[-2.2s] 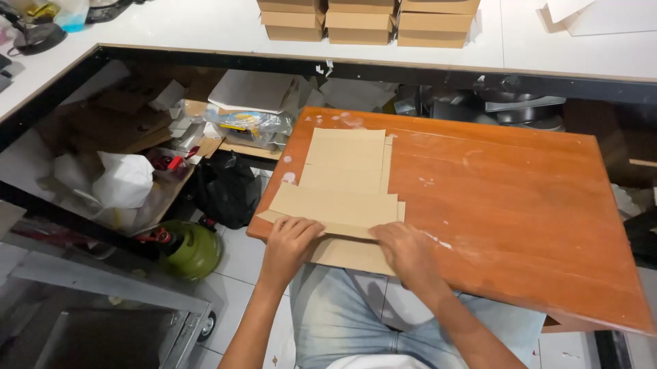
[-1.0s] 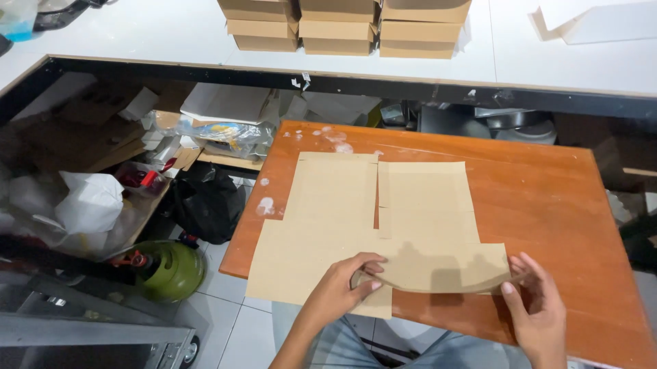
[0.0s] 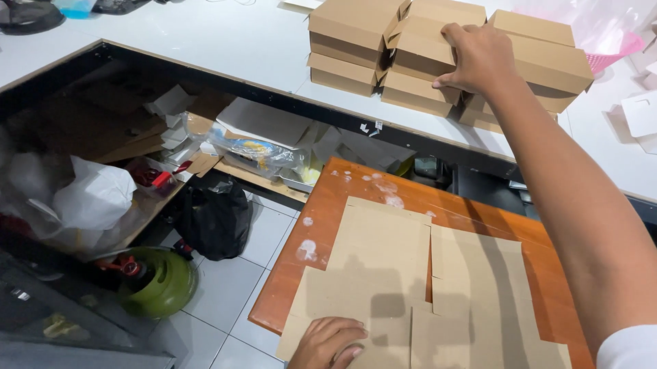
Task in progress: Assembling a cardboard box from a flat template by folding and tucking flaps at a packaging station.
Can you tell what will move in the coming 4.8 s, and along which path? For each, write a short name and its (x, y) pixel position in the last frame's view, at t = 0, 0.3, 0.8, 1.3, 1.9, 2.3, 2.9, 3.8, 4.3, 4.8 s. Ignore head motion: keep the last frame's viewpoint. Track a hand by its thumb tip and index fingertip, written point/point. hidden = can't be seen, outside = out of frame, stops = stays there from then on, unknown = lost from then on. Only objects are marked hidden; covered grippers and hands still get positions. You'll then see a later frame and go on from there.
flat brown cardboard template: (478, 313) (478, 313) (478, 313) (478, 313) (478, 313) (457, 319) (454, 340) (444, 310) (371, 278) (366, 276)
creased brown cardboard box: (429, 49) (428, 52) (430, 69) (439, 180) (499, 348) (570, 366) (593, 355) outside stops
left hand: (359, 346)/(364, 336) (362, 336)/(368, 328) (366, 193)/(347, 162) (420, 220)/(373, 152) outside/(452, 348) outside/(469, 368) outside (433, 317)/(474, 303) (304, 337)/(321, 331) outside/(370, 348)
right hand: (432, 87)/(451, 40) (471, 62)/(453, 46) (475, 62)/(459, 52) (476, 151)/(463, 129) (549, 290)/(545, 278) outside/(654, 302) outside outside outside/(401, 360) outside/(386, 352)

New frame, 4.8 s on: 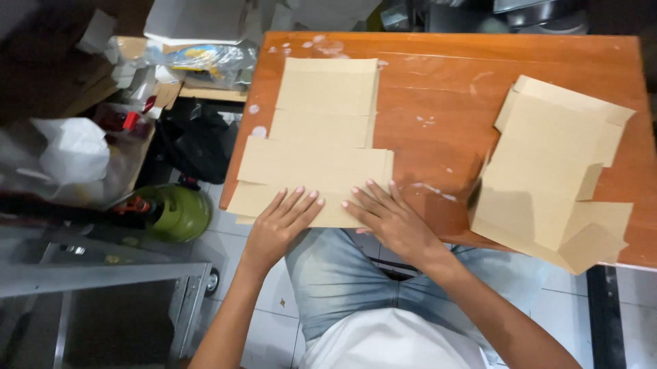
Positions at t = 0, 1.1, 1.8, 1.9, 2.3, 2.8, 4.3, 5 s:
flat brown cardboard template: (320, 147) (306, 137) stops
creased brown cardboard box: (551, 174) (468, 153) (469, 157) (462, 155) (461, 153) (464, 149) (465, 151) (461, 155)
left hand: (314, 224)/(324, 203) (435, 211)/(427, 215) (403, 188)/(392, 192) (399, 190)/(399, 183) (453, 248)/(461, 210) (437, 239)/(448, 209) (447, 217)/(449, 192) (446, 220)/(455, 183)
right hand: (355, 232)/(343, 204) (472, 229)/(475, 216) (488, 208)/(507, 219) (485, 206)/(508, 204) (490, 200)/(484, 179) (456, 248)/(461, 217) (478, 218)/(495, 230) (489, 218)/(504, 212)

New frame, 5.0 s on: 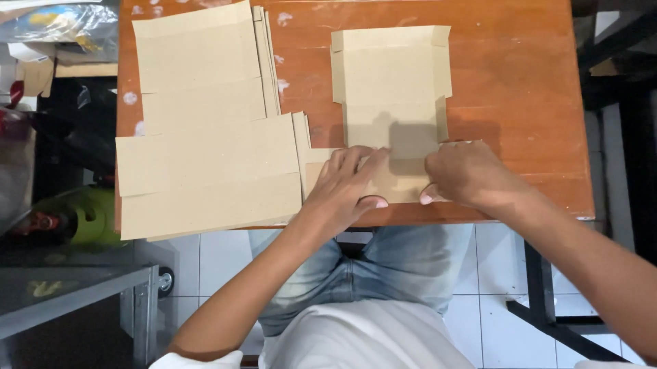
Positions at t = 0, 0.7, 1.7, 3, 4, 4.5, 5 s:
creased brown cardboard box: (395, 121) (389, 122) (394, 139) (388, 124) (383, 122) (378, 119) (389, 123)
left hand: (383, 203)/(388, 159) (348, 202)/(397, 166) (315, 160)/(354, 161) (385, 203)/(385, 169) (375, 190)/(377, 179) stops
right hand: (428, 190)/(444, 181) (432, 222)/(439, 169) (475, 187)/(463, 170) (439, 153)/(427, 156) (398, 166)/(409, 167) (398, 166)/(410, 172) (413, 175)/(426, 162)

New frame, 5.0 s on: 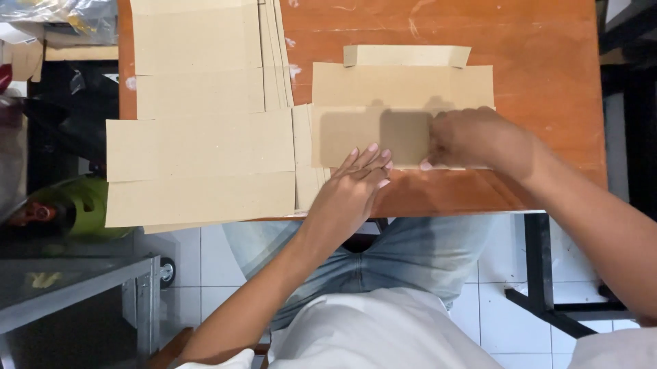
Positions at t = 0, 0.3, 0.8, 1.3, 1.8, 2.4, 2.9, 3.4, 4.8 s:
creased brown cardboard box: (403, 113) (403, 113) (403, 111) (404, 110) (404, 122) (435, 105) (413, 130) (409, 133) (409, 134)
left hand: (388, 182)/(391, 168) (387, 183)/(393, 168) (408, 195)/(408, 162) (389, 193)/(385, 164) (376, 171)/(379, 109) (264, 103)/(275, 49) (385, 36)/outside (364, 47)/(368, 43) (385, 53)/(376, 20)
right hand: (428, 166)/(440, 153) (429, 165)/(436, 164) (435, 156)/(442, 157) (429, 150)/(432, 147) (402, 128)/(402, 61) (453, 168)/(430, 172) (400, 241)/(383, 186) (382, 49)/(383, 23) (386, 30)/(390, 29)

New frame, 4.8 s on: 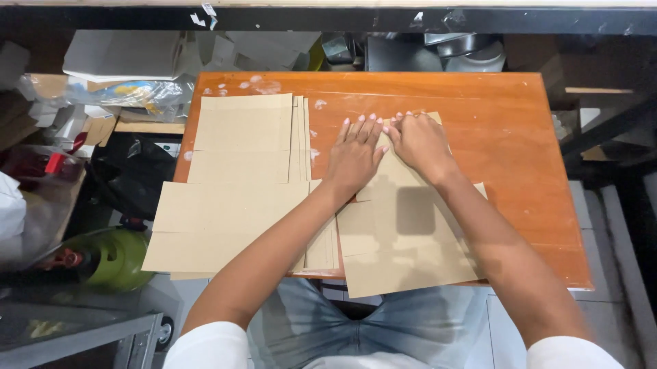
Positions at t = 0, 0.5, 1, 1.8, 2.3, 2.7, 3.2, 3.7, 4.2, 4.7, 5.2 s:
creased brown cardboard box: (408, 210) (411, 210) (413, 211) (410, 205) (413, 194) (408, 206) (409, 209) (403, 200) (410, 207) (414, 204) (416, 199)
left hand: (387, 146)/(380, 122) (370, 134)/(369, 126) (370, 128)/(369, 129) (372, 117)/(364, 122) (395, 207)/(397, 173) (372, 225)/(366, 204) (388, 179)/(384, 148) (385, 142)/(387, 141) (385, 147)/(383, 150) (383, 147)/(383, 151) (380, 140)/(380, 144)
right hand: (388, 129)/(392, 129) (394, 135)/(392, 122) (404, 125)/(403, 124) (415, 150)/(411, 122) (426, 114)/(412, 112) (426, 190)/(413, 178) (404, 172)/(403, 164) (397, 147)/(394, 145) (407, 150)/(410, 152) (428, 147)/(433, 151) (434, 138)/(440, 149)

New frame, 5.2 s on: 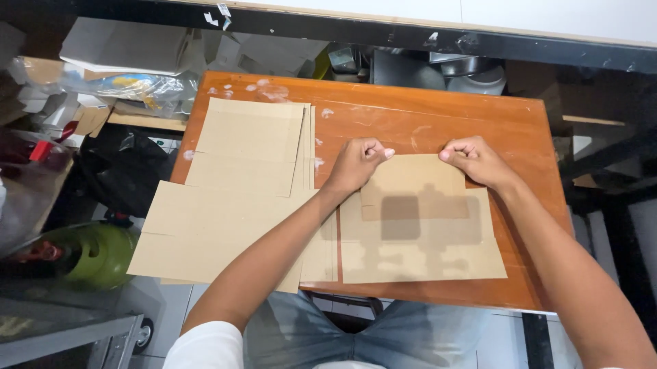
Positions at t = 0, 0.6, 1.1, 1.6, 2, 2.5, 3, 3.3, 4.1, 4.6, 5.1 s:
creased brown cardboard box: (418, 215) (412, 214) (413, 198) (405, 222) (409, 226) (405, 231) (412, 234) (412, 234) (411, 235) (413, 249) (421, 223)
left hand: (386, 154)/(385, 158) (391, 143)/(387, 136) (399, 252)/(405, 214) (376, 272)/(376, 240) (391, 233)/(384, 197) (392, 226)/(392, 182) (395, 228)/(392, 183) (394, 228)/(394, 184) (397, 260)/(395, 202) (348, 290)/(344, 237) (342, 284)/(344, 247)
right hand: (439, 156)/(445, 167) (403, 238)/(398, 173) (434, 135)/(443, 132) (417, 258)/(411, 241) (381, 300)/(410, 238) (383, 221)/(399, 188) (412, 190)/(417, 188) (409, 194)/(411, 189) (425, 316)/(412, 232) (429, 317)/(418, 266) (465, 158)/(474, 132)

